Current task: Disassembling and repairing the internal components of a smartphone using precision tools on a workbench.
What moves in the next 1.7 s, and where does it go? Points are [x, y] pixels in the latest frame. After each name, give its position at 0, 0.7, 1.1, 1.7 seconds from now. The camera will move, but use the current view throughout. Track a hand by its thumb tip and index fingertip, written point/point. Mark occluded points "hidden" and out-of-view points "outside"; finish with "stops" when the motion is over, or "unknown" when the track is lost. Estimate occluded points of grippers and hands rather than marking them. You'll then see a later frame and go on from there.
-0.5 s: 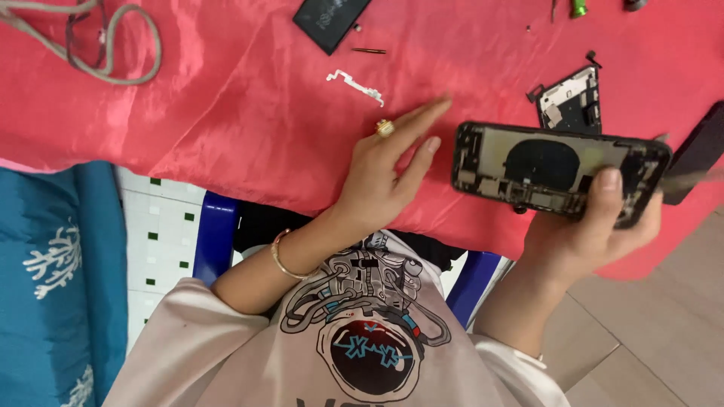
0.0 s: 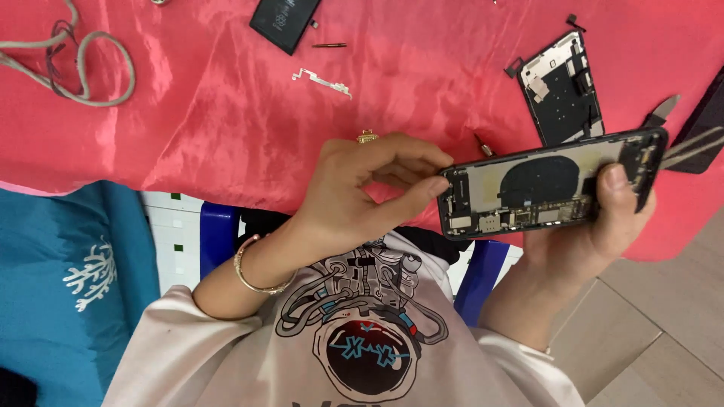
opened black smartphone chassis: [551, 185] [632, 204] [639, 212] [627, 66]
left hand: [442, 184]/[446, 162] [481, 193]/[494, 177] [488, 183]/[499, 170] [484, 104]/[497, 87]
right hand: [611, 170]/[613, 143] [712, 193]/outside [716, 203]/outside outside/[700, 22]

